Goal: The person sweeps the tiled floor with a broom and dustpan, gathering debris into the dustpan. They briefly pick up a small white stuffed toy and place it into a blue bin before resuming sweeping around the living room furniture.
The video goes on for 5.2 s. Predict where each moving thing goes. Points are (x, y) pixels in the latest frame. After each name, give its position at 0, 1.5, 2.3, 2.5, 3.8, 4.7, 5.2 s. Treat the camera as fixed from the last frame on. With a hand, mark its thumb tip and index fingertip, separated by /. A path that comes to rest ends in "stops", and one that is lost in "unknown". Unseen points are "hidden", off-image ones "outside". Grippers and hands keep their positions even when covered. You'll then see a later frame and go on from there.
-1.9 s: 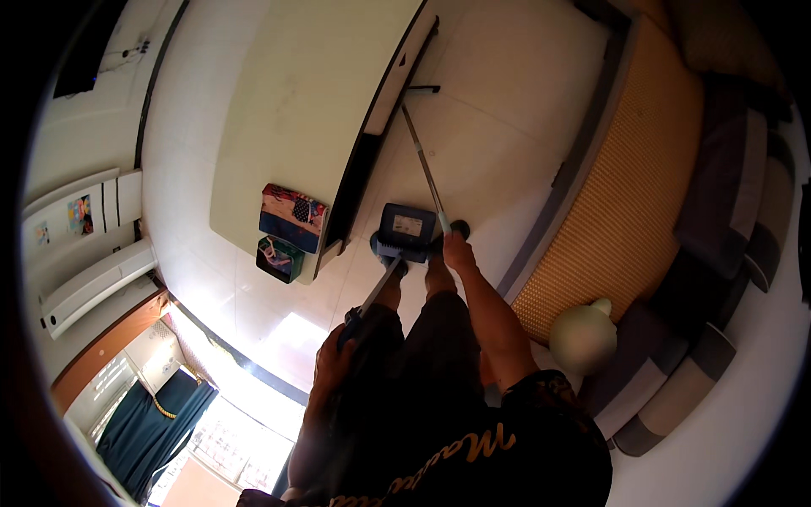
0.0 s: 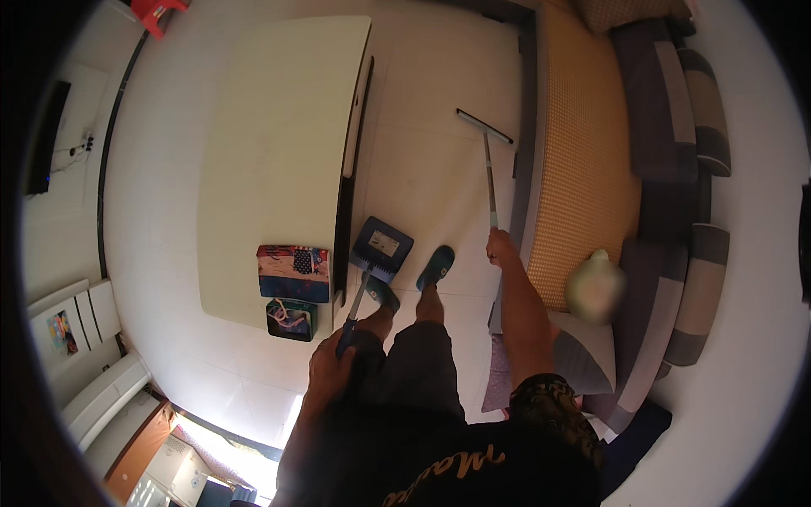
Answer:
long-handled squeegee broom: (490, 184) (454, 257) (445, 289) (461, 256) (463, 269) (428, 303) (398, 282)
blue long-handled dustpan: (379, 251) (383, 244) (362, 251) (369, 253) (410, 312) (377, 352) (360, 350)
left hand: (353, 350)/(345, 329) (351, 323)/(344, 303) (337, 329)/(330, 314) (342, 329)/(335, 313) (338, 382)/(328, 366) (339, 424)/(330, 409) (334, 432)/(324, 415)
right hand: (494, 230)/(487, 243) (474, 336)/(466, 349) (474, 369)/(475, 382) (480, 336)/(476, 351) (457, 327)/(453, 335) (444, 379)/(444, 387) (419, 348)/(421, 360)

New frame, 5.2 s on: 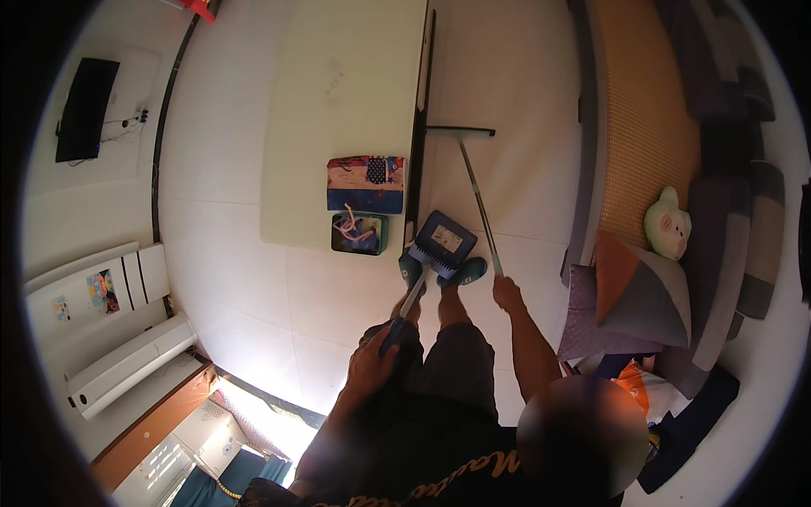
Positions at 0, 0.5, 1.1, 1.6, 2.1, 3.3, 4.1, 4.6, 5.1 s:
long-handled squeegee broom: (479, 200) (501, 241) (486, 279) (515, 241) (487, 323) (462, 368) (484, 228) (445, 350) (493, 305)
blue long-handled dustpan: (441, 247) (433, 252) (421, 262) (426, 280) (450, 305) (454, 328) (389, 306) (388, 303) (411, 327)
left hand: (396, 349)/(387, 328) (383, 354)/(377, 333) (368, 352)/(365, 331) (355, 356)/(353, 335) (361, 367)/(356, 349) (362, 372)/(359, 355) (322, 372)/(320, 354) (313, 355)/(313, 337) (318, 361)/(319, 344)
right hand: (498, 273)/(498, 290) (526, 331)/(521, 348) (519, 355)/(528, 364) (520, 318)/(520, 329) (476, 397)/(477, 405) (426, 428)/(419, 434) (468, 280)/(463, 290) (435, 432)/(432, 439) (464, 357)/(457, 365)

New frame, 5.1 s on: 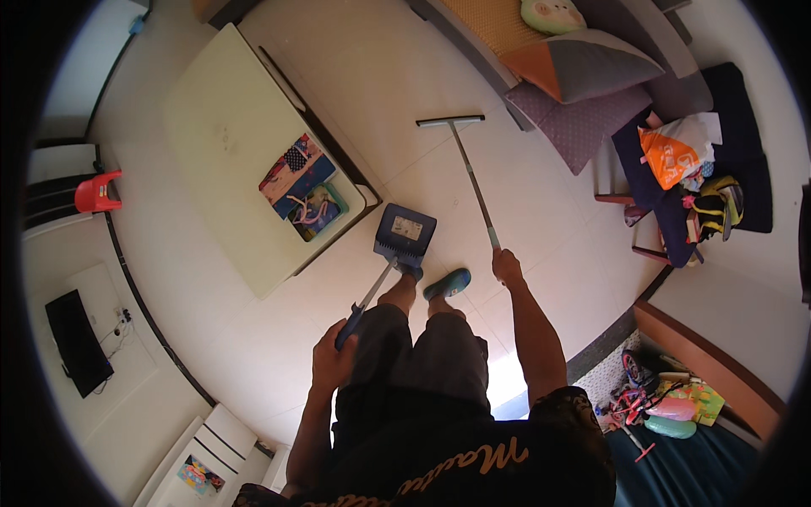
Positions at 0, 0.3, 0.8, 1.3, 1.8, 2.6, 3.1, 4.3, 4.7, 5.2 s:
long-handled squeegee broom: (474, 183) (484, 265) (506, 259) (427, 118) (463, 196) (512, 237) (529, 293) (561, 261) (583, 222) (548, 309)
blue long-handled dustpan: (404, 237) (418, 240) (437, 235) (424, 196) (401, 171) (488, 207) (521, 226) (549, 223) stops
left hand: (353, 340)/(344, 326) (366, 339)/(354, 323) (369, 325)/(356, 311) (377, 298)/(368, 277) (355, 288)/(358, 264) (394, 261)/(386, 241) (434, 238)/(423, 221) (497, 205)/(488, 191) stops
right hand: (496, 247)/(499, 261) (502, 347)/(508, 356) (522, 342)/(524, 351) (449, 181)/(452, 192) (493, 278)/(498, 293) (511, 316)/(508, 327) (500, 372)/(492, 380) (526, 328)/(516, 334) (556, 277)/(548, 285) (509, 372)/(496, 379)

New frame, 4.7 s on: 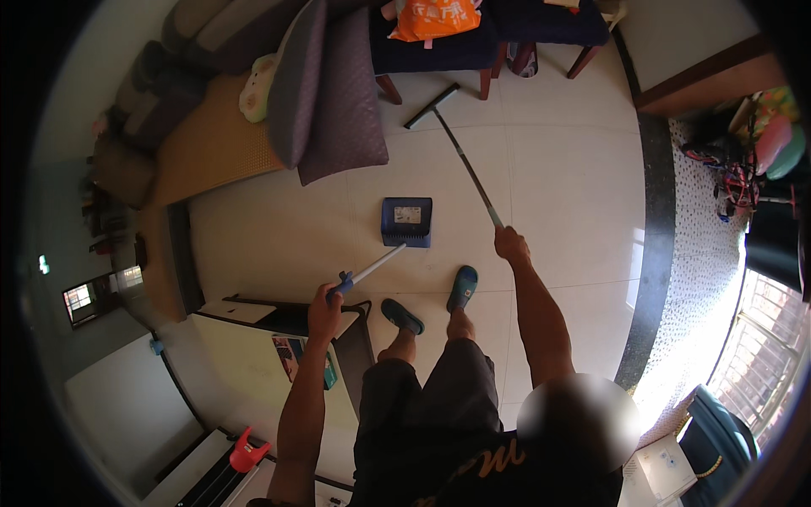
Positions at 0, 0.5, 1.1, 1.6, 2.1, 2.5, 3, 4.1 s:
long-handled squeegee broom: (463, 157) (525, 257) (509, 295) (432, 299) (435, 319) (500, 337) (385, 317) (461, 327)
blue long-handled dustpan: (407, 224) (408, 225) (394, 246) (329, 273) (318, 292) (341, 292) (297, 327) (268, 318)
left hand: (338, 293)/(333, 285) (337, 290)/(333, 283) (341, 286)/(338, 282) (273, 343)/(274, 332) (293, 380)/(290, 368) (309, 402)/(306, 390) (274, 413)/(270, 402) (267, 374)/(267, 366)
right hand: (497, 228)/(505, 237) (538, 350)/(536, 361) (506, 378)/(505, 389) (473, 368)/(485, 371) (496, 357)/(509, 355) (570, 373)/(584, 371) (445, 350)/(456, 346) (533, 385)/(550, 385)

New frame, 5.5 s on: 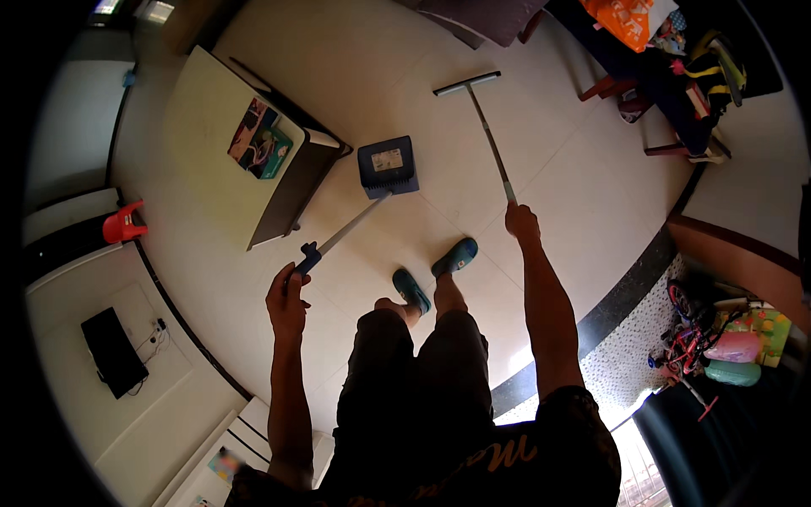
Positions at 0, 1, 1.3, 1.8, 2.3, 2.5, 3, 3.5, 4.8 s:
long-handled squeegee broom: (489, 137) (387, 207) (419, 234) (393, 268) (392, 252) (476, 274) (516, 282) (508, 313) (494, 312)
blue long-handled dustpan: (388, 169) (327, 266) (310, 283) (300, 305) (315, 308) (328, 299) (396, 253) (477, 194) (571, 120)
left hand: (295, 273)/(293, 263) (302, 342)/(301, 334) (301, 356)/(300, 349) (307, 373)/(307, 368) (311, 376)/(310, 371) (315, 366)/(313, 359) (323, 332)/(320, 323) (360, 263)/(355, 252) (508, 96)/(498, 92)
right hand: (514, 204)/(518, 223) (430, 267)/(446, 273) (475, 302)/(491, 311) (461, 331)/(479, 335) (457, 295)/(476, 299) (533, 343)/(547, 349) (543, 365)/(546, 373) (503, 396)/(506, 401) (442, 387)/(424, 402)

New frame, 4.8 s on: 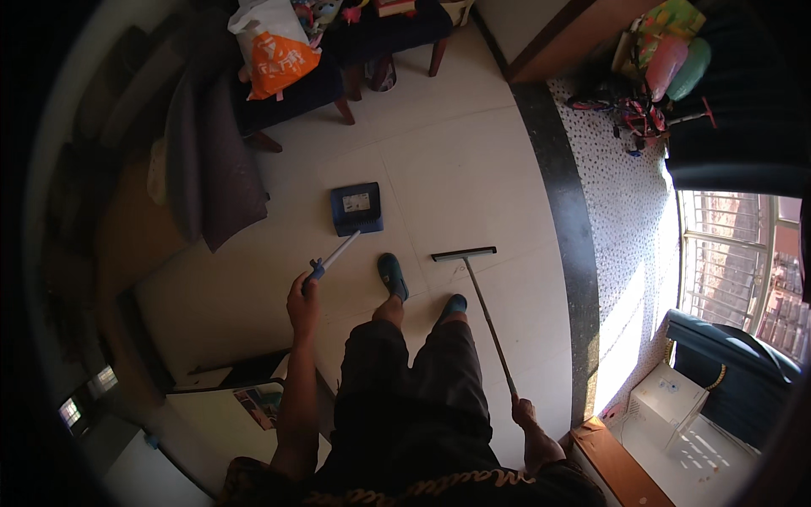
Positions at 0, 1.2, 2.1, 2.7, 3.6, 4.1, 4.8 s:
long-handled squeegee broom: (488, 319) (498, 294) (503, 97) (511, 163) (493, 50) (505, 132) (498, 195)
blue long-handled dustpan: (356, 210) (432, 147) (481, 77) (469, 50) (477, 49) (475, 47) (463, 72)
left hand: (313, 280)/(306, 274) (368, 189)/(359, 185) (421, 101)/(411, 99) (424, 72)/(413, 72) (439, 69)/(426, 72) (420, 57)/(411, 57) (390, 53)/(383, 55)
right hand: (513, 395)/(517, 409) (501, 380)/(497, 396) (500, 138)/(493, 156) (520, 241)/(507, 259) (520, 95)/(521, 111) (530, 202)/(530, 221) (480, 277)/(466, 296)

